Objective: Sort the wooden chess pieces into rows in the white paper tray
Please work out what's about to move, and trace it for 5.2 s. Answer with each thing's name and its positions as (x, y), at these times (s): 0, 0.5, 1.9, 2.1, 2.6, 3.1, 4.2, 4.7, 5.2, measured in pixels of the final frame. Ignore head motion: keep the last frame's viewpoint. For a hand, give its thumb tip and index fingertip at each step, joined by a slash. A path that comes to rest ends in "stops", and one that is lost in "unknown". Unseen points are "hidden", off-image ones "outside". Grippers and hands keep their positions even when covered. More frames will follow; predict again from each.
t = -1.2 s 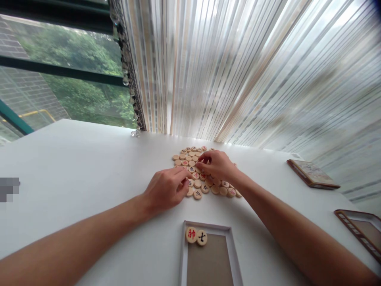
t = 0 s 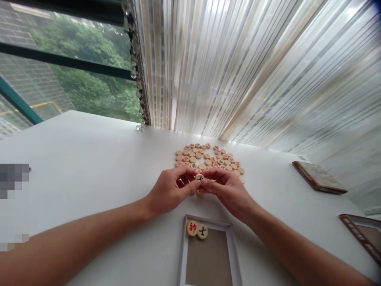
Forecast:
left hand: (202, 184)/(201, 177) (203, 182)/(206, 180) (205, 194)/(210, 186) (207, 194)/(209, 187) (206, 192)/(206, 181) (206, 193)/(206, 183) (208, 190)/(205, 181) (204, 185)/(202, 175) (206, 184)/(204, 180)
right hand: (202, 182)/(201, 175) (205, 182)/(205, 177) (200, 191)/(206, 186) (201, 186)/(207, 188) (202, 192)/(206, 182) (203, 187)/(205, 186) (203, 184)/(203, 182) (201, 190)/(203, 175) (204, 185)/(202, 178)

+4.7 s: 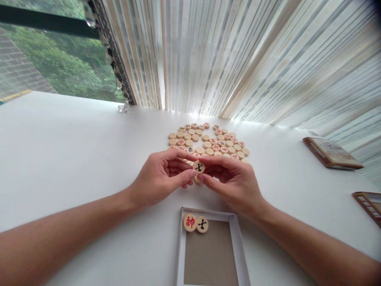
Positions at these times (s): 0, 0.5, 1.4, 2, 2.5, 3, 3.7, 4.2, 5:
wooden chess piece with black 士 character: (199, 167) (200, 168) (201, 175) (200, 175) (202, 179) (201, 177) (200, 172) (199, 170) (201, 178)
left hand: (200, 174)/(197, 162) (203, 173)/(201, 167) (203, 184)/(207, 171) (203, 185)/(207, 171) (202, 186)/(206, 175) (204, 185)/(209, 175) (202, 183)/(201, 166) (202, 179)/(201, 165) (194, 178)/(200, 179)
right hand: (196, 181)/(198, 161) (200, 175)/(198, 165) (193, 183)/(200, 181) (201, 172)/(199, 181) (193, 193)/(202, 181) (197, 179)/(199, 183) (208, 169)/(203, 177) (202, 171)/(201, 176) (197, 189)/(198, 173)

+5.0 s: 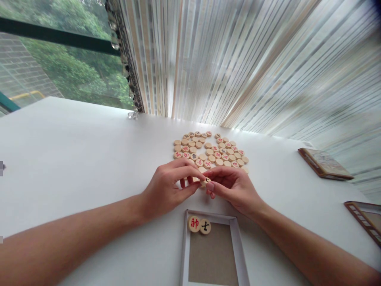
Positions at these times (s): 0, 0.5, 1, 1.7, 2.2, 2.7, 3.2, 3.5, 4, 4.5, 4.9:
wooden chess piece with black 士 character: (207, 182) (210, 180) (235, 201) (209, 228) (208, 227) (207, 226) stops
left hand: (200, 182)/(205, 183) (196, 179)/(206, 179) (192, 174)/(202, 174) stops
right hand: (203, 192)/(204, 178) (207, 195)/(209, 179) (232, 208)/(230, 197) (215, 235)/(209, 225) (213, 234)/(209, 223) (213, 234)/(209, 223) (210, 234)/(208, 217) (210, 231)/(208, 218) (212, 227)/(208, 218) (213, 228)/(212, 219) (213, 229)/(213, 222)

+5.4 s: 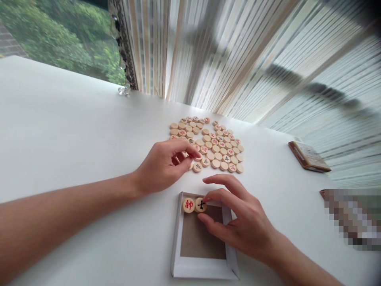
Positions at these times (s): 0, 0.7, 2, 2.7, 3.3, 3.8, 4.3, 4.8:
left hand: (189, 158)/(199, 159) (189, 159)/(199, 160) (189, 159)/(199, 160) (189, 159)/(199, 160) (189, 157)/(198, 159) (188, 137)/(189, 136) (179, 107)/(179, 107) (172, 118)/(176, 117)
right hand: (205, 211)/(207, 205) (206, 211)/(208, 205) (190, 210)/(189, 201) (191, 207)/(190, 200) (236, 171)/(236, 162) (250, 152)/(245, 151) (226, 139)/(222, 139) (209, 134)/(209, 139)

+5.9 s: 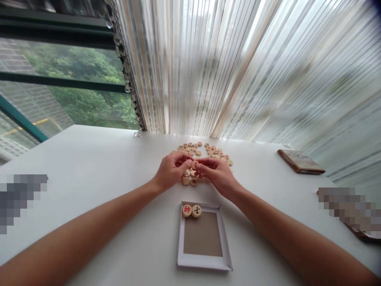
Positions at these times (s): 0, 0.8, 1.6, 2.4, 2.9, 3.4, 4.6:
wooden chess piece with red 士 character: (195, 165) (196, 171) (197, 171) (198, 172) (199, 174) (199, 175) (196, 171)
left hand: (193, 161)/(194, 162) (197, 173)/(196, 172) (198, 173)/(198, 171) (199, 175)/(200, 170) (199, 182)/(202, 174) (200, 180)/(204, 173) (197, 176)/(199, 168)
right hand: (195, 165)/(193, 163) (196, 175)/(196, 170) (198, 173)/(197, 168) (195, 177)/(195, 171) (194, 175)/(197, 179) (194, 179)/(198, 179) (194, 179)/(193, 170)

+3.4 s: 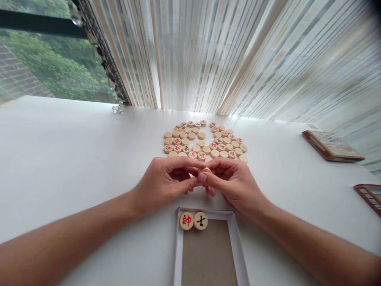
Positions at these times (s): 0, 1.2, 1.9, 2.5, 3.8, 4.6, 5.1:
wooden chess piece with red 士 character: (204, 172) (200, 165) (201, 166) (198, 164) (201, 166) (203, 169) (205, 171)
left hand: (205, 180)/(211, 169) (201, 172)/(204, 160) (201, 174)/(206, 160) (199, 170)/(198, 156) (203, 175)/(205, 160) (205, 177)/(207, 164) (202, 180)/(210, 168)
right hand: (196, 181)/(202, 176) (196, 180)/(194, 164) (195, 180)/(196, 163) (200, 173)/(201, 155) (206, 164)/(203, 177) (200, 171)/(205, 179) (196, 171)/(207, 188)

